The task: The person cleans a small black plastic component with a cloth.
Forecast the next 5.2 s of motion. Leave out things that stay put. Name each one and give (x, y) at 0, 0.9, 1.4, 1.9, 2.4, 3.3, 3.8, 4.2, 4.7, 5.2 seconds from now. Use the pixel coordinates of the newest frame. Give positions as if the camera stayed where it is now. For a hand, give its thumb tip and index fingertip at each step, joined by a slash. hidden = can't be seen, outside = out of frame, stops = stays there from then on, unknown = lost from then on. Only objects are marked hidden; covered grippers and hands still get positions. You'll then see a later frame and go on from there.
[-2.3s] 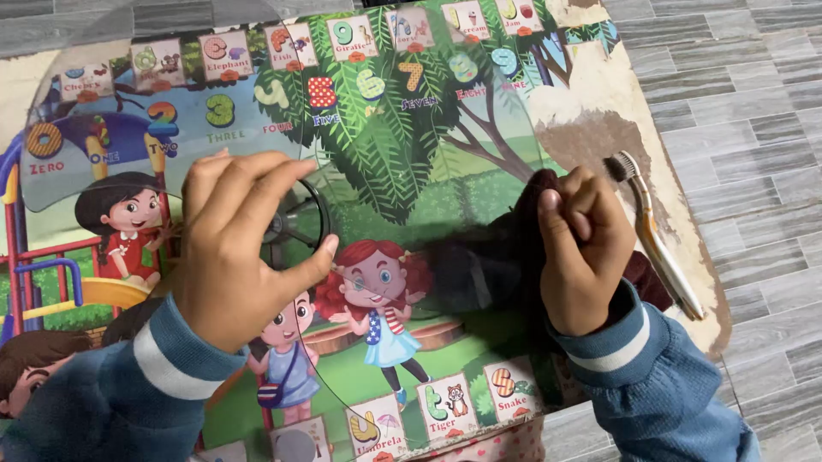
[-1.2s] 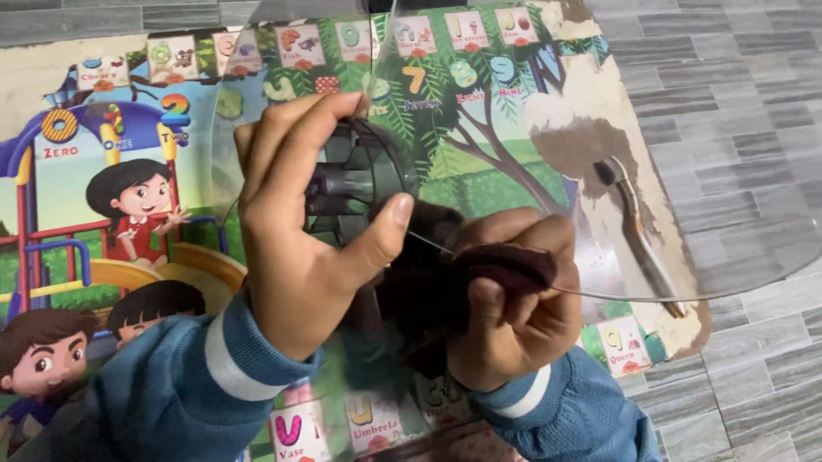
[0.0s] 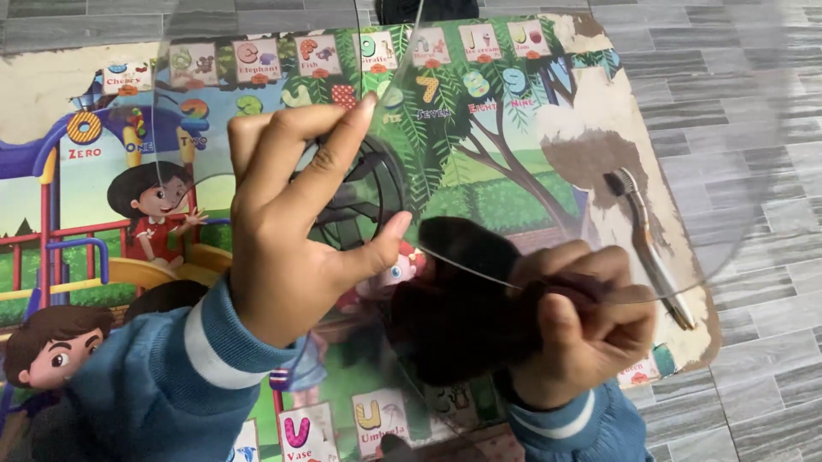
clear plastic fan blade with black hub: (347, 190) (362, 222) (379, 255) (376, 257) (391, 273) (400, 253) (408, 260) (393, 264) (353, 266) (349, 240)
dark maroon cloth: (473, 302) (512, 281) (529, 288) (564, 276) (480, 283) (485, 289) (478, 306) (482, 297) (495, 288) (502, 288)
left hand: (403, 214)/(378, 107) (425, 269)/(402, 123) (340, 280)/(420, 215) (363, 309)/(416, 221) (395, 306)/(429, 233) (395, 274)/(426, 200) (415, 281)/(433, 204) (391, 275)/(420, 212) (334, 308)/(384, 219) (351, 271)/(372, 183)
right hand: (556, 299)/(596, 328) (618, 177)/(665, 191) (629, 177)/(652, 197) (697, 184)/(718, 202) (508, 276)/(546, 254) (485, 281)/(501, 252) (457, 275)/(478, 282) (489, 318)/(488, 325) (558, 321)/(542, 310) (592, 252)/(584, 249)

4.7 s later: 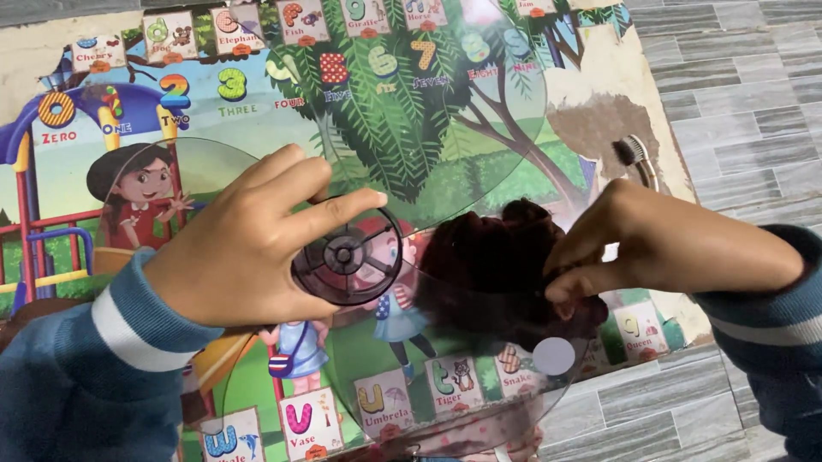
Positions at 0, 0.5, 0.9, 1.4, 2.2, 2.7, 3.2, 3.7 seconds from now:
clear plastic fan blade with black hub: (347, 253) (340, 226) (346, 222) (330, 190) (332, 182) (385, 227) (392, 236) (313, 179)
dark maroon cloth: (498, 269) (506, 269) (497, 274) (498, 276) (490, 274) (465, 284) (462, 287) (455, 286)
left hand: (330, 296)/(377, 201) (345, 258)/(362, 163) (356, 257)/(360, 160) (364, 228)/(326, 121) (390, 215)/(315, 123) (449, 276)/(357, 171) (453, 282)/(359, 180) (368, 220)/(289, 126)
right hand: (564, 303)/(547, 291) (601, 229)/(592, 225) (604, 258)/(591, 252) (612, 277)/(598, 267) (524, 332)/(521, 354) (453, 314)/(457, 291) (453, 301)/(450, 294) (528, 335)/(530, 321)

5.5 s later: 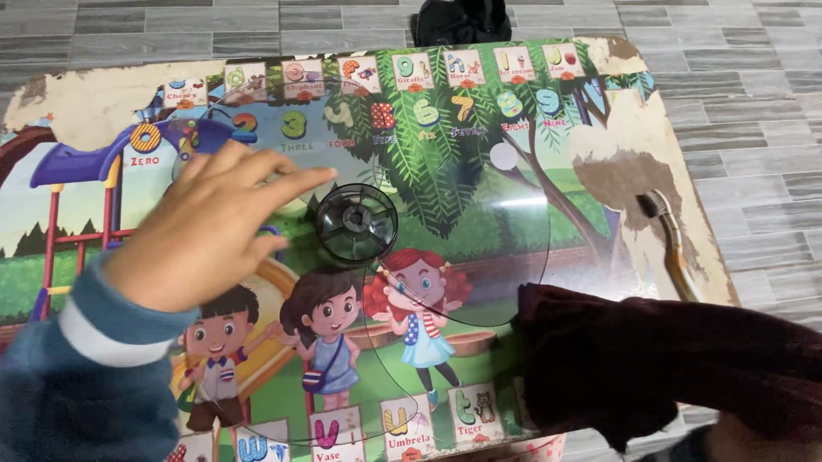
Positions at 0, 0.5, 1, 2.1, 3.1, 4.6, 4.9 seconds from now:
clear plastic fan blade with black hub: (356, 222) (357, 223) (391, 222) (400, 228) (383, 195) (386, 242) (387, 237)
dark maroon cloth: hidden (645, 356) (519, 328) (521, 346) (575, 341) (584, 311) (582, 309)
left hand: (282, 242)/(332, 176) (309, 246)/(399, 219) (373, 274)/(414, 199) (384, 271)/(423, 193) (387, 245)/(360, 206) (397, 280)/(413, 199) (399, 270)/(410, 190)

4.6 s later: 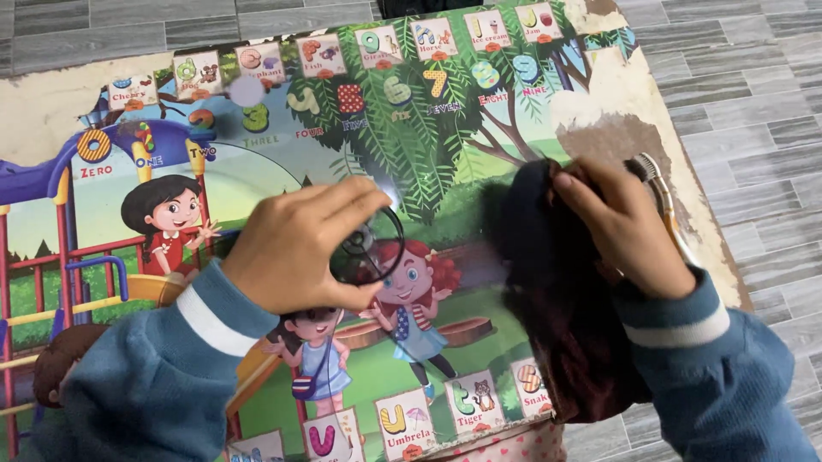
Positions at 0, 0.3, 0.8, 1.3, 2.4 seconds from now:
clear plastic fan blade with black hub: (362, 243) (362, 237) (321, 197) (327, 193) (376, 224)
dark maroon cloth: (572, 295) (569, 294) (550, 290) (553, 311) (542, 319)
left hand: (377, 281)/(386, 195) (379, 270)/(382, 186) (349, 225)/(329, 144) (362, 214)/(323, 138) (422, 249)/(371, 164)
right hand: (561, 182)/(553, 199) (564, 171)/(553, 185) (570, 220)/(559, 207) (515, 303)/(535, 241) (459, 291)/(446, 260)

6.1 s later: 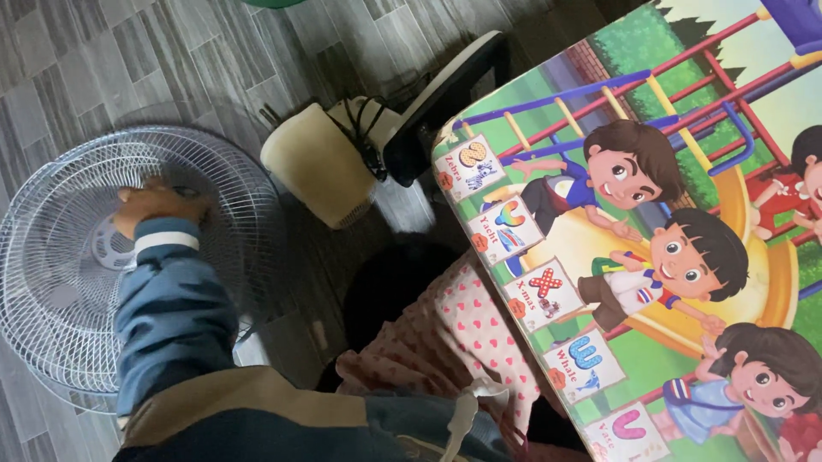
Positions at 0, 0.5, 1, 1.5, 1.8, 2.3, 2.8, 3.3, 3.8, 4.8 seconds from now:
left hand: (211, 202)/(148, 190) (207, 193)/(141, 176) (273, 103)/(250, 92) (688, 432)/(708, 444) (659, 415)/(666, 421) outside (575, 282)/(562, 321) outside outside outside

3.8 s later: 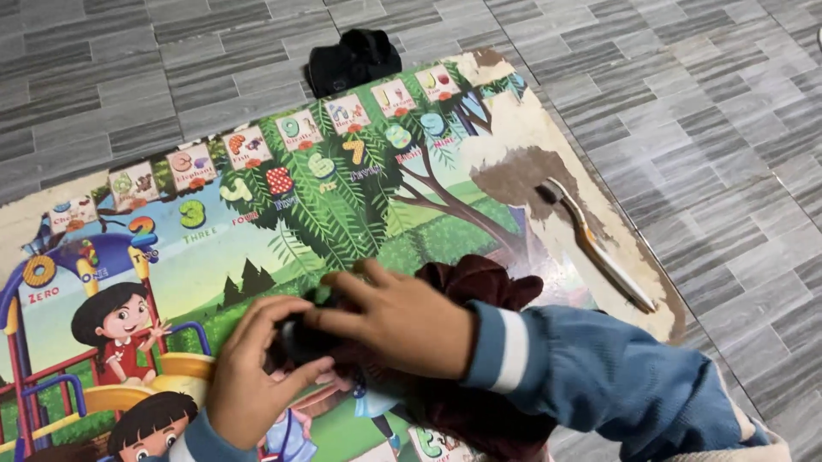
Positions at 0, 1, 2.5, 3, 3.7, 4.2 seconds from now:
dark maroon cloth: (482, 346) (514, 327) (460, 298) (436, 302) (445, 302) (452, 307)
round black plastic cap: (306, 338) (304, 338) (302, 349) (300, 360) (305, 374) (311, 365)
black notched plastic ring nut: (327, 302) (320, 266) stops
left hand: (327, 365)/(307, 308) (324, 363)/(311, 303) (337, 384)/(302, 311) (333, 378)/(295, 326) (335, 386)/(287, 348) (334, 391)/(307, 329)
right hand: (350, 331)/(312, 308) (463, 193)/(452, 141) (349, 349)/(317, 329) (350, 366)/(309, 344) (363, 374)/(309, 353) (387, 335)/(347, 328)

